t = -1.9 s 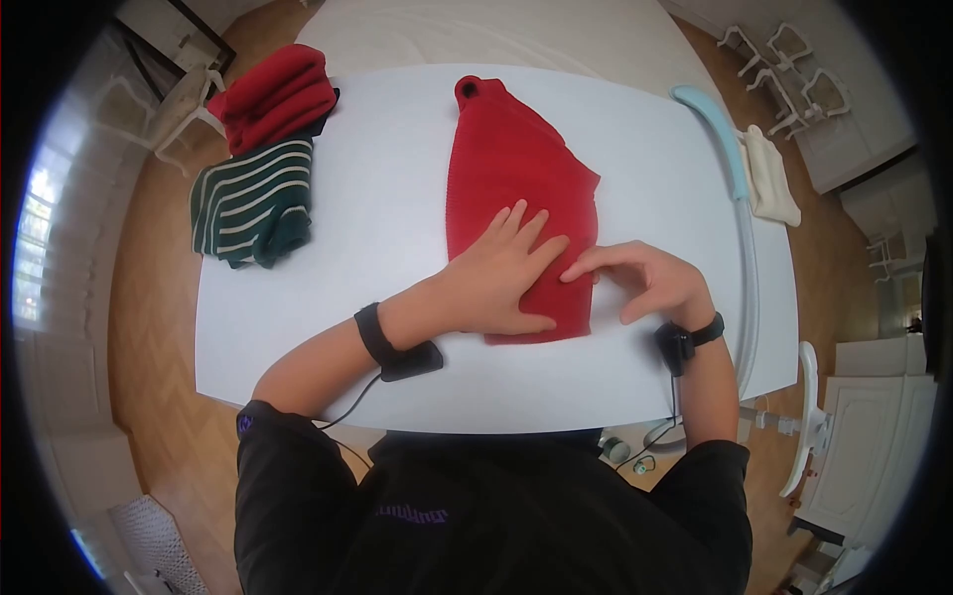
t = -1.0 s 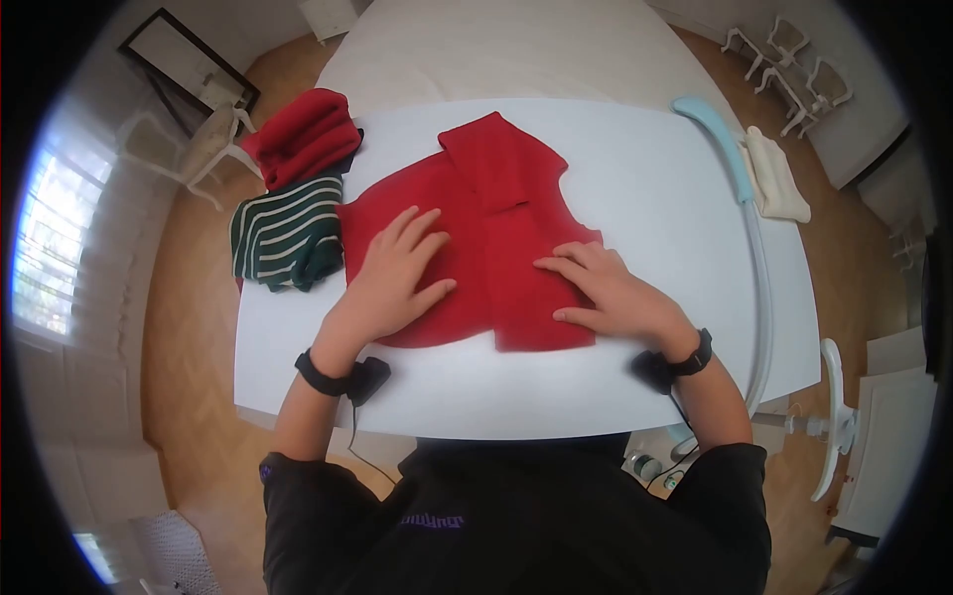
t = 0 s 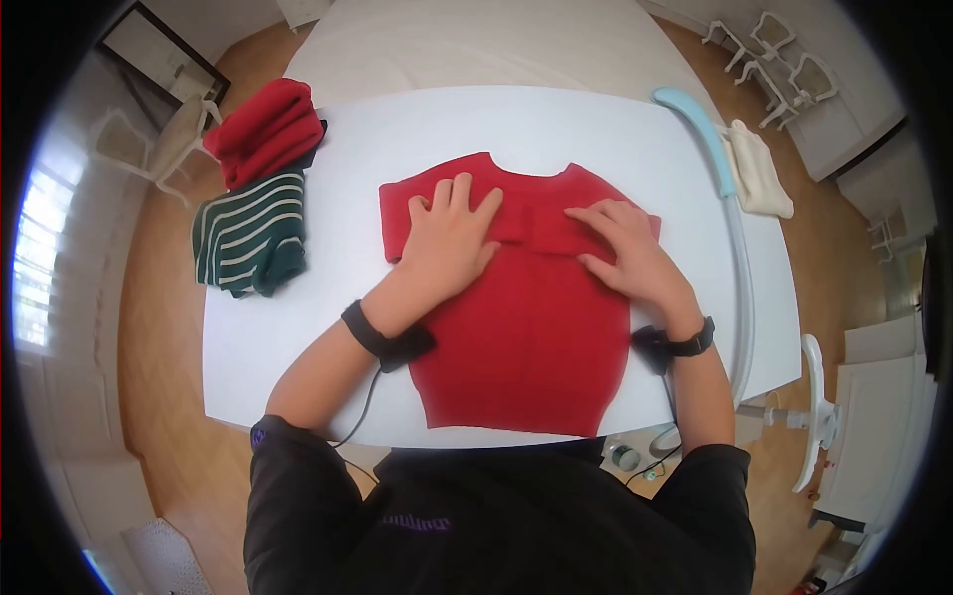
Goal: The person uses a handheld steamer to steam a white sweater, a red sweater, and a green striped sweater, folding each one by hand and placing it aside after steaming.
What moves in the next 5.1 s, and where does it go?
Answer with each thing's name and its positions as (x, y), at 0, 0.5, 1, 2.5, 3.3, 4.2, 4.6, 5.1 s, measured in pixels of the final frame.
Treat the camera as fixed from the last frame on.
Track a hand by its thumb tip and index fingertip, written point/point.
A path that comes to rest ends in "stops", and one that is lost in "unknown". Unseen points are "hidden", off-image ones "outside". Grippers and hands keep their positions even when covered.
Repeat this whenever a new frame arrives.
red sweater: (521, 297) (516, 289) (511, 284) (491, 255) (491, 257) (484, 258) (492, 266) (488, 267)
light blue handheld steamer: (697, 119) (697, 119) (697, 119) (681, 99) (580, 268) (551, 293) (515, 211) (482, 209)
left hand: (493, 234)/(494, 196) (334, 164)/(317, 145) (486, 256)/(468, 180) (547, 371)/(567, 285) (526, 454)/(576, 383) (525, 449)/(581, 376) (525, 451)/(583, 373) (534, 450)/(583, 378)
right hand: (585, 261)/(573, 214) (731, 191)/(763, 156) (662, 253)/(677, 230) (723, 169)/(721, 127) (656, 354)/(639, 265) (650, 362)/(616, 275) (596, 271)/(560, 192) (575, 276)/(535, 193)

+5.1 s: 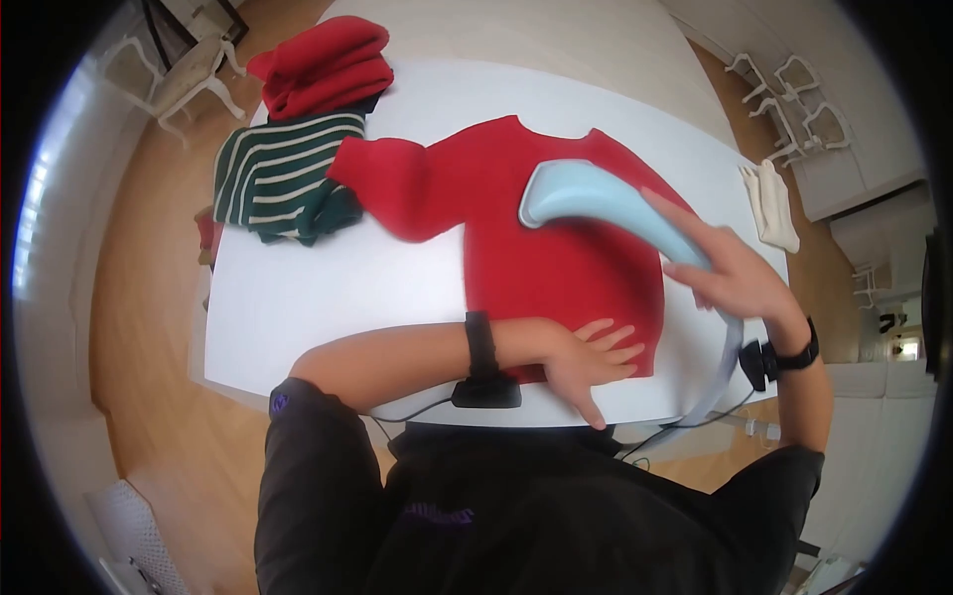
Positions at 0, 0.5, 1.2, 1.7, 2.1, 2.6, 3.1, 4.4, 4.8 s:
red sweater: (558, 250) (557, 285) (557, 280) (559, 264) (561, 251) (555, 244) (559, 264) (562, 241) (562, 240)
light blue handheld steamer: (599, 196) (568, 254) (581, 235) (556, 190) (554, 148) (608, 334) (554, 227) (643, 163) (674, 179)
right hand: (675, 273)/(647, 194) (650, 324)/(623, 240) (678, 316)/(645, 229) (636, 251)/(604, 177) (614, 201)/(587, 136) (687, 401)/(663, 319) (635, 285)/(599, 207) (691, 222)/(678, 161) (724, 259)/(713, 194)

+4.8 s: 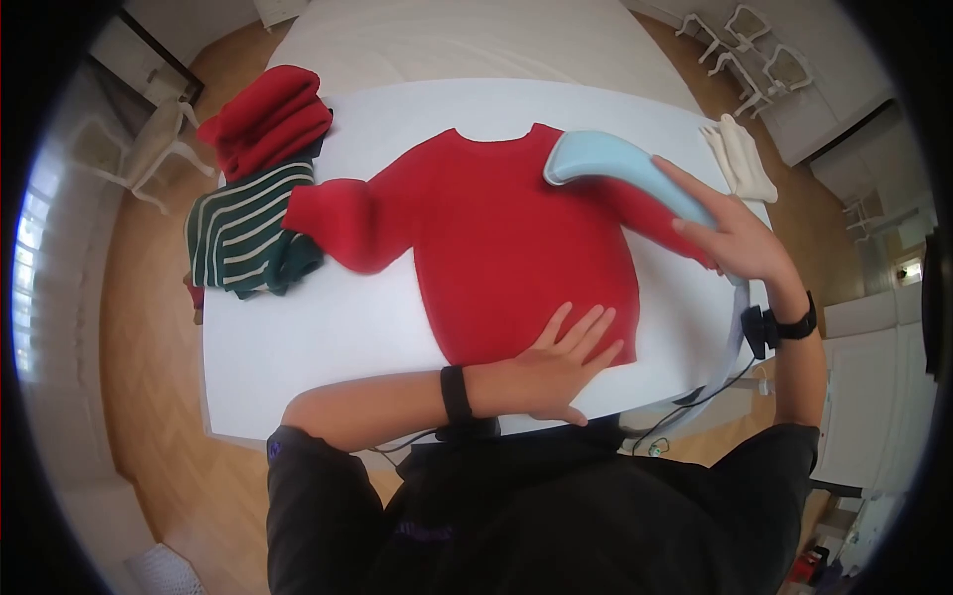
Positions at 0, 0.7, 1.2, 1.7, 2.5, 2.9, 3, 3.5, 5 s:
red sweater: (518, 242) (527, 246) (530, 242) (528, 242) (525, 243) (523, 243) (522, 243) (564, 260) (565, 254)
light blue handheld steamer: (614, 158) (642, 148) (687, 214) (700, 187) (725, 211) (721, 253) (721, 241) (614, 221) (480, 201)
right hand: (683, 228)/(659, 163) (684, 195)/(665, 141) (732, 271)/(718, 210) (745, 261)/(734, 198) (760, 285)/(755, 228) (760, 325)/(756, 265) (761, 314)/(755, 253) (685, 287)/(658, 212) (592, 251)/(533, 180)

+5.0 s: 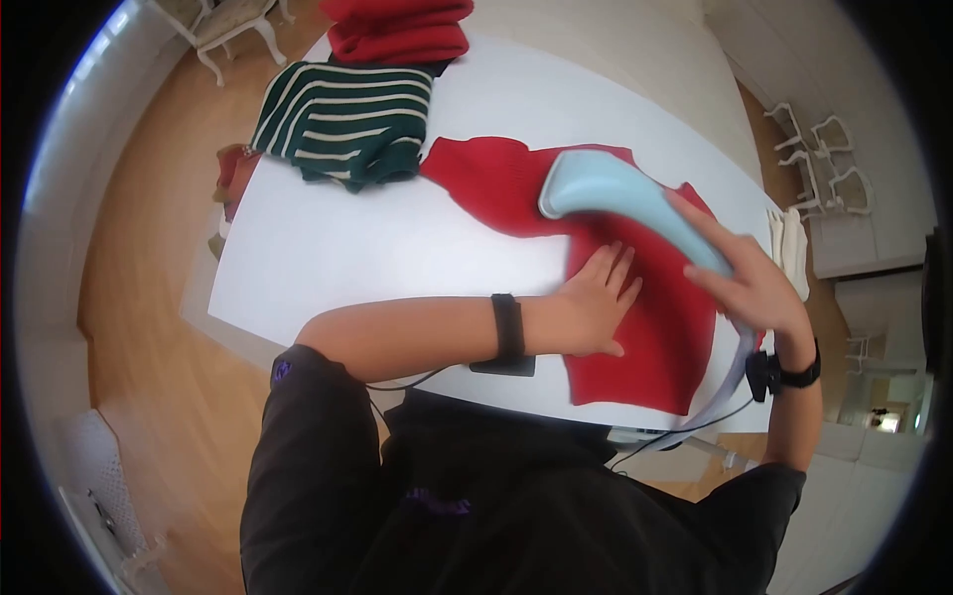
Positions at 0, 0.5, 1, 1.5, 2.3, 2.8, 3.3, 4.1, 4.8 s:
red sweater: (643, 268) (642, 265) (650, 290) (646, 300) (657, 297) (654, 303) (655, 311) (651, 296) (648, 292)
light blue handheld steamer: (618, 189) (536, 154) (543, 216) (504, 170) (650, 172) (647, 229) (670, 210) (683, 194) (693, 246)
left hand: (620, 351)/(635, 279) (626, 365)/(649, 290) (625, 373)/(661, 301) (628, 388)/(659, 321) (621, 365)/(650, 293) (625, 352)/(645, 275) (612, 354)/(638, 270) (572, 374)/(634, 289) (579, 456)/(629, 397)
right hand: (695, 274)/(670, 194) (612, 224)/(579, 149) (643, 285)/(600, 201) (581, 239)/(541, 162) (689, 240)/(677, 176) (701, 304)/(682, 226) (714, 299)/(708, 223) (710, 261)/(709, 198) (724, 332)/(724, 264)

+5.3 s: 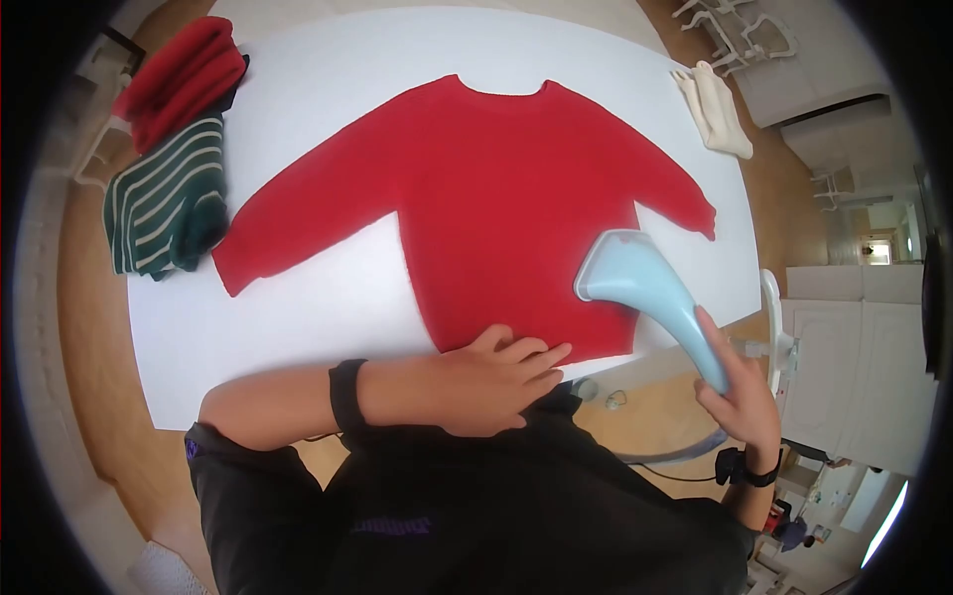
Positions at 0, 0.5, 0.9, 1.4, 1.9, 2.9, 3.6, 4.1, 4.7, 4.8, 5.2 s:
red sweater: (514, 216) (518, 214) (520, 218) (520, 215) (515, 219) (517, 224) (511, 209) (520, 252) (516, 206) (515, 209) (511, 216)
light blue handheld steamer: (643, 280) (633, 169) (592, 97) (516, 112) (494, 114) (468, 122) (589, 278) (494, 221) (507, 295) (491, 287) (606, 306)
left hand: (518, 422)/(553, 371) (515, 430)/(554, 371) (515, 425)/(553, 377) (516, 421)/(549, 372) (508, 431)/(552, 370) (500, 432)/(551, 381) (489, 432)/(534, 398) (507, 431)/(541, 379) (510, 434)/(546, 379) (515, 434)/(550, 378) (516, 428)/(548, 374)
right hand: (708, 388)/(701, 309) (699, 261)/(679, 175) (666, 183)/(640, 103) (612, 195)/(569, 107) (628, 217)/(578, 120) (574, 186)/(519, 108) (694, 349)/(651, 277) (626, 293)/(562, 212) (639, 362)/(579, 295) (626, 356)/(566, 288) (684, 409)/(671, 330)

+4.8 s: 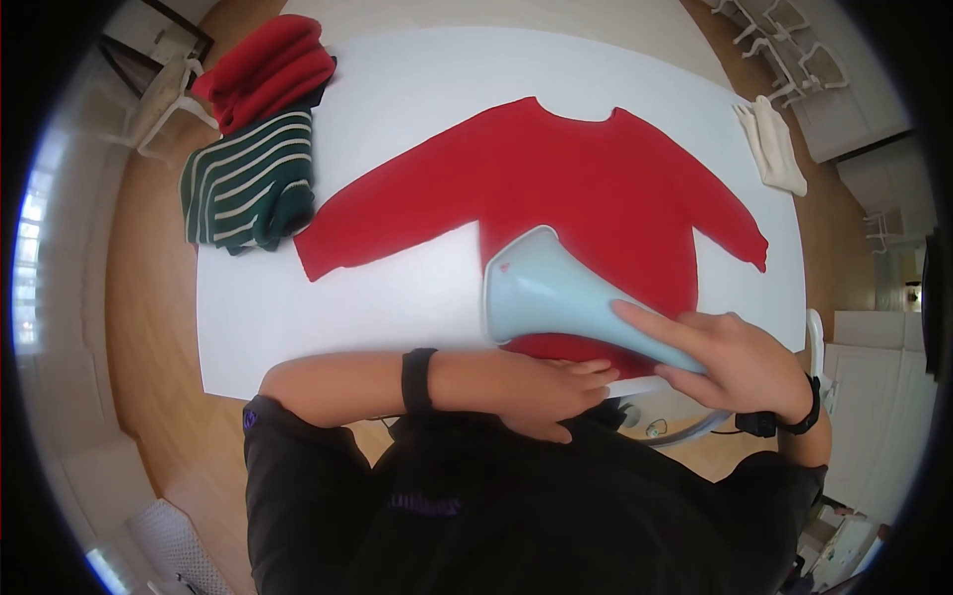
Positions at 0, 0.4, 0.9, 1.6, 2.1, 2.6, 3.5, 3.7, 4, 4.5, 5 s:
red sweater: (587, 231) (584, 236) (582, 260) (585, 238) stops
light blue handheld steamer: (563, 297) (660, 327) (629, 229) (682, 350) (626, 171) (700, 337) (732, 219) (748, 245) (755, 210) (782, 262) (735, 214)
left hand: (563, 439)/(602, 390) (565, 433)/(600, 387) (562, 432)/(600, 389) (556, 444)/(590, 401) (560, 444)/(593, 406) (572, 434)/(598, 403) (581, 423)/(617, 364) (582, 420)/(615, 365) (584, 411)/(617, 345) (586, 416)/(616, 351) unknown
right hand: (674, 373)/(629, 304) (720, 431)/(716, 354) (704, 317)/(681, 230) (727, 452)/(731, 375) (692, 249)/(666, 168) (735, 436)/(744, 362) (766, 310)/(766, 236) (773, 326)/(779, 261) (774, 283)/(781, 227) (791, 331)/(803, 283) (771, 296)/(774, 233)

